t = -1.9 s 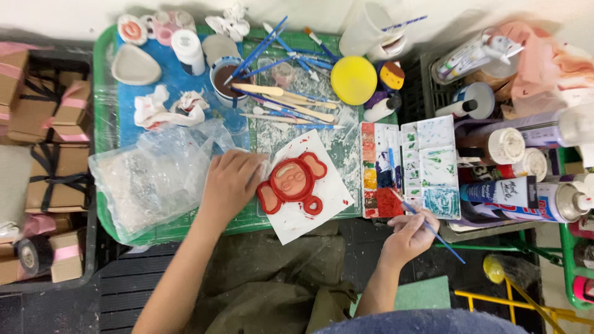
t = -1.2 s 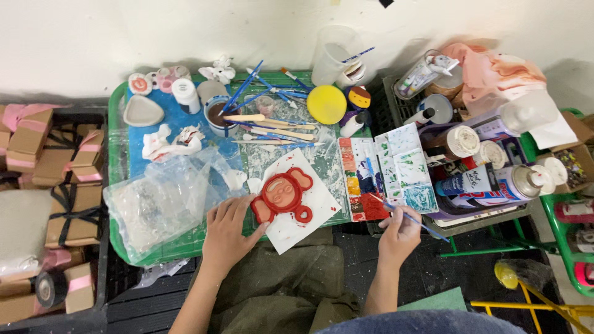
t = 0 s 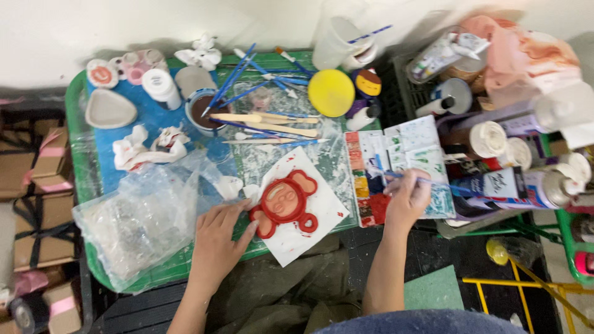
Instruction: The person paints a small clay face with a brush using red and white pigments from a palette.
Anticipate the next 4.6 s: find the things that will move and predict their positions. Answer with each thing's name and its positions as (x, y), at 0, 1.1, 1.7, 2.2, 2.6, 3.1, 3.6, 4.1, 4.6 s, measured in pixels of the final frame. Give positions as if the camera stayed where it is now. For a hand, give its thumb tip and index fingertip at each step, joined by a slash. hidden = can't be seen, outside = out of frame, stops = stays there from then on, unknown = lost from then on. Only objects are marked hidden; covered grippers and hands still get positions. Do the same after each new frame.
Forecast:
thin blue paintbrush: (408, 177) (315, 179) (319, 179) (323, 181) (328, 186) (335, 191) (360, 200) (330, 243) (335, 231)
red clay face figure: (283, 200) (283, 200) (283, 200) (283, 200) (283, 200) (283, 200) (283, 200) (283, 200) (272, 189)
paint-stained white paper sheet: (297, 207) (297, 207) (297, 207) (297, 207) (297, 207) (297, 207) (297, 207) (297, 207) (282, 195)
left hand: (254, 225)/(247, 202) (261, 233)/(247, 202) (260, 233)/(247, 202) (260, 234)/(247, 204) (260, 234)/(247, 202) (259, 235)/(248, 203) (259, 232)/(247, 203) (250, 179)/(248, 175) (240, 172)/(239, 165)
right hand: (411, 170)/(404, 172) (295, 180)/(296, 181) (300, 177)/(300, 178) (305, 177)/(305, 177) (308, 181)/(309, 181) (318, 184)/(317, 185) (341, 193)/(336, 189) (311, 235)/(322, 237) (314, 228)/(324, 216)

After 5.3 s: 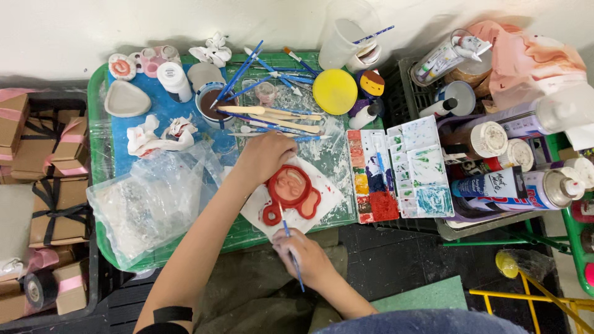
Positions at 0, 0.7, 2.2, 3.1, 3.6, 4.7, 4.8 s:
thin blue paintbrush: (291, 249) (414, 185) (327, 159) (310, 160) (311, 161) (311, 176) (308, 179)
left hand: (292, 154)/(291, 151) (247, 206)/(243, 189) (250, 210)/(247, 195) stops
right hand: (275, 250)/(283, 249) (415, 181)/(406, 183) (313, 165)/(312, 167) (296, 167)/(297, 170) (298, 166)/(299, 169) (293, 174)/(297, 175) (291, 178)/(294, 177)

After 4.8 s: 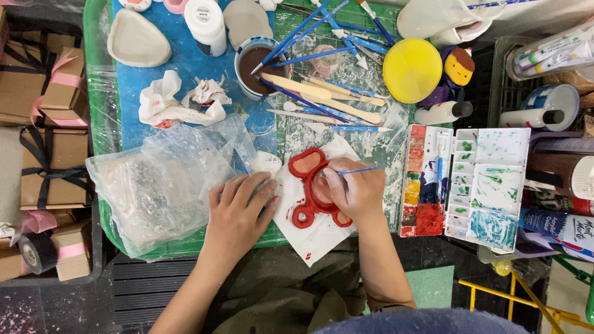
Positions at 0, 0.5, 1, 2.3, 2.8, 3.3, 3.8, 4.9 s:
thin blue paintbrush: (349, 173) (357, 175) (350, 179) (381, 164) (362, 157) (369, 156) (383, 169) (366, 173)
right hand: (327, 167)/(332, 167) (334, 171)/(334, 174) (328, 174)/(330, 176) (353, 160)/(348, 166) (340, 157)/(341, 160) (343, 154)/(347, 157) (360, 159)/(360, 162) (343, 163)/(346, 166)

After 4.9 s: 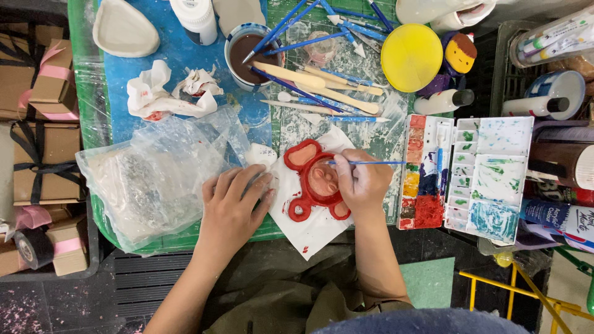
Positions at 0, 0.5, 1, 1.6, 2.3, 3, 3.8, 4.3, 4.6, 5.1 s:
thin blue paintbrush: (364, 163) (365, 166) (366, 166) (355, 170) (405, 209) (362, 209) (316, 241) (473, 250) (466, 190) (466, 166)
red clay face figure: (324, 180) (324, 180) (324, 180) (324, 180) (324, 180) (316, 164) (319, 175) (327, 175) (329, 182) (329, 182)
paint-stained white paper sheet: (319, 193) (319, 193) (319, 193) (319, 193) (319, 193) (311, 180) (314, 171) (320, 165) (322, 169) (322, 169)
left hand: (270, 193)/(266, 177) (269, 193)/(267, 177) (269, 193)/(266, 177) (269, 193)/(268, 178) (254, 187)/(246, 175) (260, 195)/(256, 181) (314, 118)/(314, 115) (326, 135)/(327, 123) (273, 188)/(275, 174) (277, 180)/(277, 165)
right hand: (340, 153)/(343, 156) (337, 155)/(339, 159) (336, 159)/(337, 163) (331, 164)/(332, 168) (405, 202)/(401, 191) (360, 193)/(370, 189) (288, 241)/(308, 244) (475, 231)/(463, 212) (466, 182)/(460, 179) (451, 152)/(441, 153)

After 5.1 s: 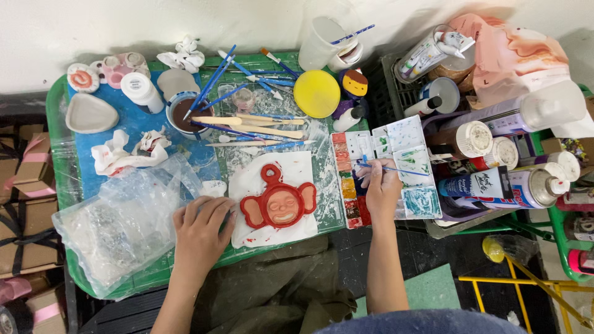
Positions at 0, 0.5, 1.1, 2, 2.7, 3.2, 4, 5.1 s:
thin blue paintbrush: (390, 169) (331, 188) (293, 191) (290, 192) (292, 192) (292, 191) (300, 183) (302, 203)
right hand: (374, 161)/(369, 164) (314, 189)/(314, 189) (281, 197)/(281, 202) (277, 198)/(278, 202) (278, 197)/(278, 200) (277, 195)/(277, 197) (285, 187)/(284, 189) (284, 197)/(284, 199)

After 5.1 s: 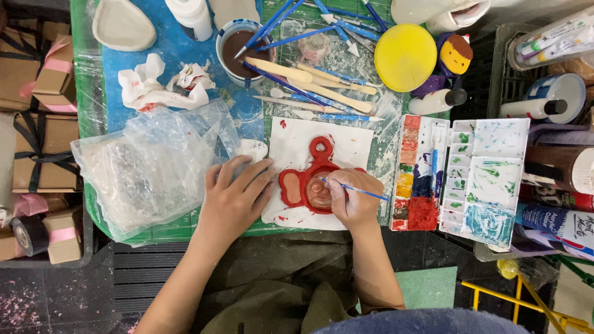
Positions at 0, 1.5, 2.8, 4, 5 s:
thin blue paintbrush: (353, 188) (359, 189) (347, 150) (463, 183) (417, 177)
right hand: (332, 176)/(332, 178) (338, 177)/(335, 178) (327, 159)/(327, 160) (455, 174)/(451, 173) (403, 169)/(391, 171)

